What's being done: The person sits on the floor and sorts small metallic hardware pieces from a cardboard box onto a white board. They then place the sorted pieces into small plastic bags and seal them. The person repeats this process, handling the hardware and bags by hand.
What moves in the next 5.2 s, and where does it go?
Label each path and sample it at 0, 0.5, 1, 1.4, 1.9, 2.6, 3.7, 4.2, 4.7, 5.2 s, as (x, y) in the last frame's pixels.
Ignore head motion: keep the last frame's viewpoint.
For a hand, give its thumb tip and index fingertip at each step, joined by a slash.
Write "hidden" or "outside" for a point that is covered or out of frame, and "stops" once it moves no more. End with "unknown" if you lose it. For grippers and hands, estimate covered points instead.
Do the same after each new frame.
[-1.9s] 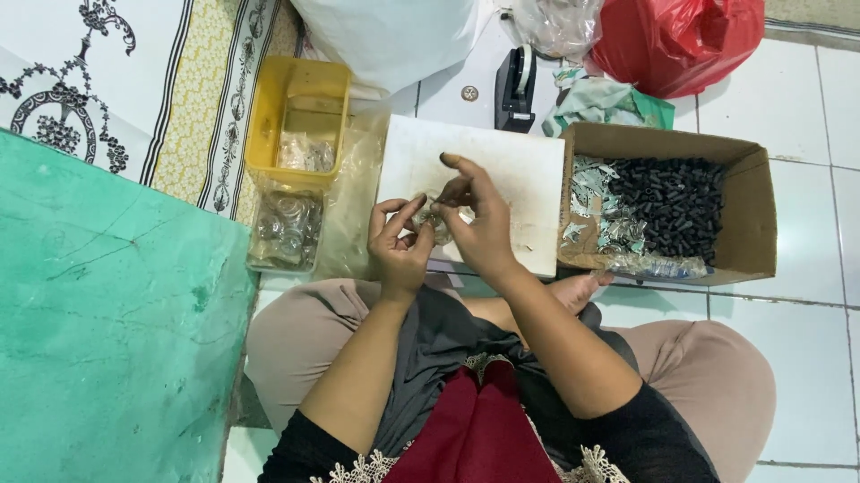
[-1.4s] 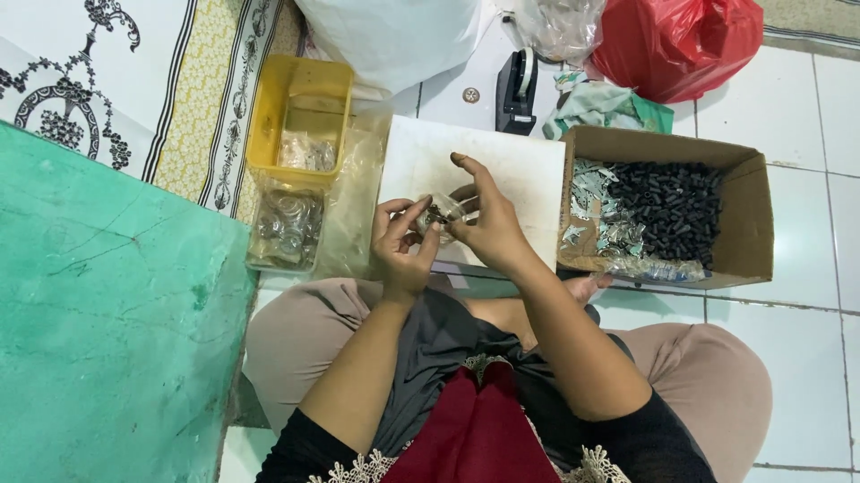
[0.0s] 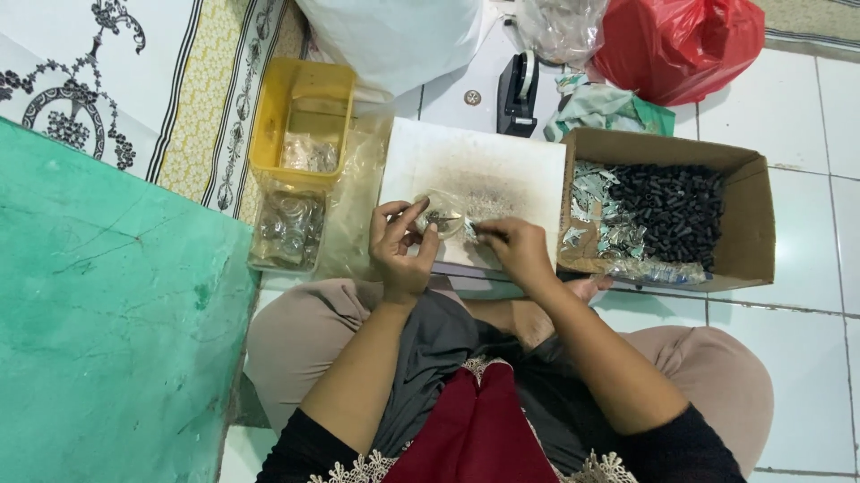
small clear plastic bag of metal pieces: (445, 219) (441, 217) (443, 217) (443, 217) (444, 217) (436, 220) (514, 238) (538, 248) (549, 250) (532, 225)
left hand: (431, 224)/(423, 200) (430, 225)/(423, 202) (432, 227)/(424, 203) (432, 227)/(423, 203) (432, 226)/(425, 203) (435, 230)/(427, 204) (493, 250)/(487, 248) (515, 249)/(512, 247) (526, 245)/(540, 217) (540, 252)/(517, 174)
right hand: (484, 240)/(478, 230) (447, 220)/(462, 204) (442, 216)/(460, 190) (442, 217)/(453, 192) (439, 218)/(447, 197) (434, 215)/(438, 189) (542, 231)/(534, 226) (561, 251)/(569, 237) (582, 236)/(594, 206) (553, 227)/(559, 218)

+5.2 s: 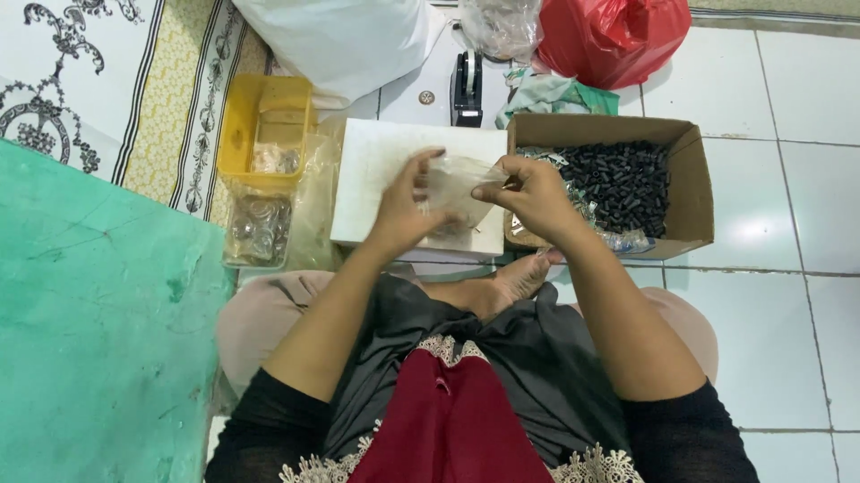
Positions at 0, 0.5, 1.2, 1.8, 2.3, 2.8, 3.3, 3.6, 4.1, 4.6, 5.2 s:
small clear plastic bag of metal pieces: (460, 195) (457, 186) (433, 187) (428, 200) (428, 205) (428, 208) (420, 207) (421, 212) (421, 198) stops
left hand: (466, 217)/(440, 150) (434, 196)/(442, 192) (420, 165)/(407, 149) (394, 167)/(408, 165) (417, 179)/(402, 145) (405, 193)/(413, 187) (416, 198)/(414, 177) (414, 202)/(415, 189) (412, 189)/(412, 173) stops
right hand: (480, 195)/(486, 188) (468, 156)/(471, 144) (435, 133)/(435, 125) (452, 151)/(438, 160) (431, 177)/(431, 151) (447, 190)/(432, 181) (429, 211)/(424, 188) (416, 226)/(424, 198) (477, 109)/(475, 92) (481, 108)/(491, 89) (475, 102)/(494, 85)

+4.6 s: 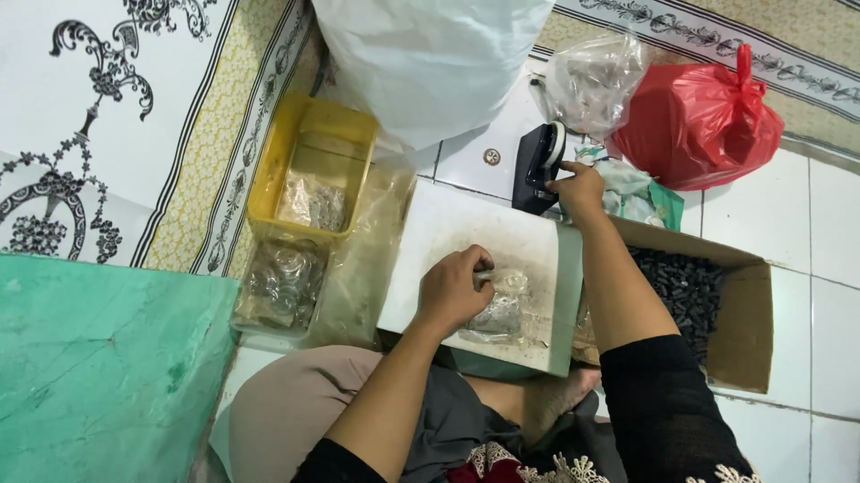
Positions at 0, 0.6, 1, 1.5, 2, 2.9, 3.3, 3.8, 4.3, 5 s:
small clear plastic bag of metal pieces: (494, 305) (497, 304) (499, 304) (498, 305) (497, 302) (489, 299) (498, 298) (509, 289) (500, 284) (482, 257)
strip of clear tape: hidden hidden hidden (549, 200) (557, 226) (508, 277) hidden hidden hidden hidden
left hand: (487, 289)/(488, 270) (487, 288)/(489, 270) (490, 288)/(490, 270) (490, 292)/(490, 271) (491, 287)/(492, 263) (492, 287)/(493, 264) (495, 290)/(499, 265) (505, 279)/(511, 271) (485, 253)/(456, 252) (478, 242)/(460, 229)
right hand: (551, 184)/(565, 165) (554, 183)/(575, 166) (551, 206)/(575, 184) (561, 211)/(583, 190) (543, 230)/(581, 195) (507, 291)/(521, 240) (497, 283)/(541, 229) (515, 303)/(524, 286) (512, 295)/(519, 286) (499, 269)/(501, 251)

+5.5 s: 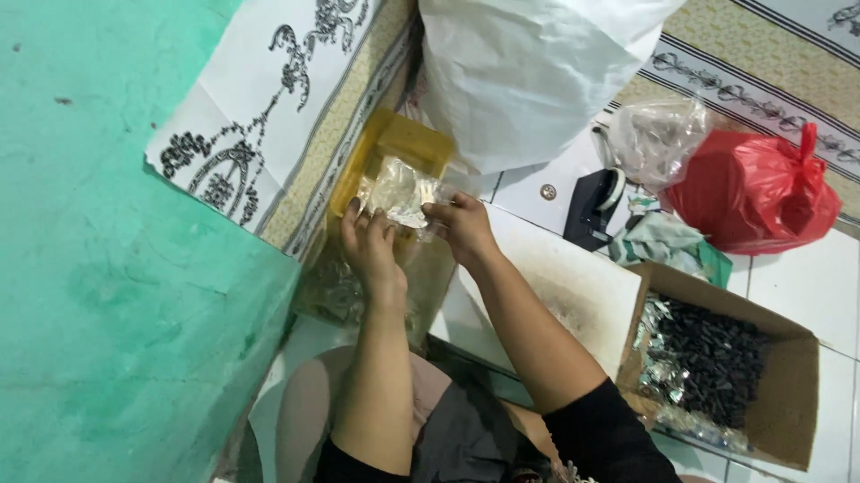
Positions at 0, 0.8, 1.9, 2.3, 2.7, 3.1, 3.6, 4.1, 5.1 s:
small clear plastic bag of metal pieces: (399, 192) (383, 209) stops
bunch of flat silver metal pieces: hidden hidden hidden hidden (599, 339) (599, 335) (631, 327) (626, 324) (592, 316)
left hand: (383, 213)/(354, 200) (508, 248)/(500, 224) (604, 358)/(608, 362) (614, 359)/(613, 365) (613, 357)/(611, 366) (624, 351)/(628, 351) (671, 358)/(687, 339) (672, 358)/(677, 331) (635, 346)/(624, 312)
right hand: (425, 207)/(432, 198) (512, 245)/(513, 219) (626, 369)/(618, 358) (626, 366)/(620, 362) (674, 378)/(671, 373) (640, 365)/(631, 345) (667, 346)/(674, 326) (670, 350)/(672, 346) (650, 340)/(657, 331)

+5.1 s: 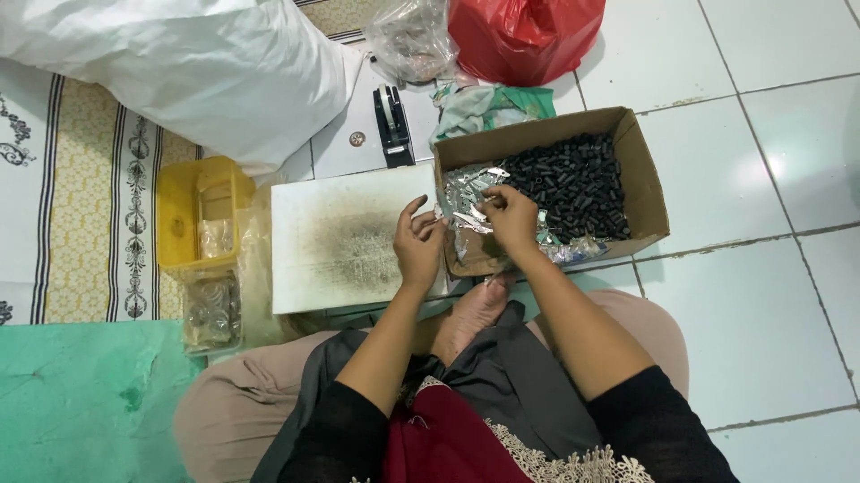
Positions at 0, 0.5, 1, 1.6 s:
bunch of flat silver metal pieces: (442, 215) (381, 234) (377, 238) (374, 240)
left hand: (445, 221)/(421, 199) (385, 249)/(356, 228) (387, 243)/(376, 221) (472, 224)/(473, 212)
right hand: (482, 206)/(485, 194) (400, 242)/(392, 231) (460, 206)/(453, 196) (488, 214)/(485, 208)

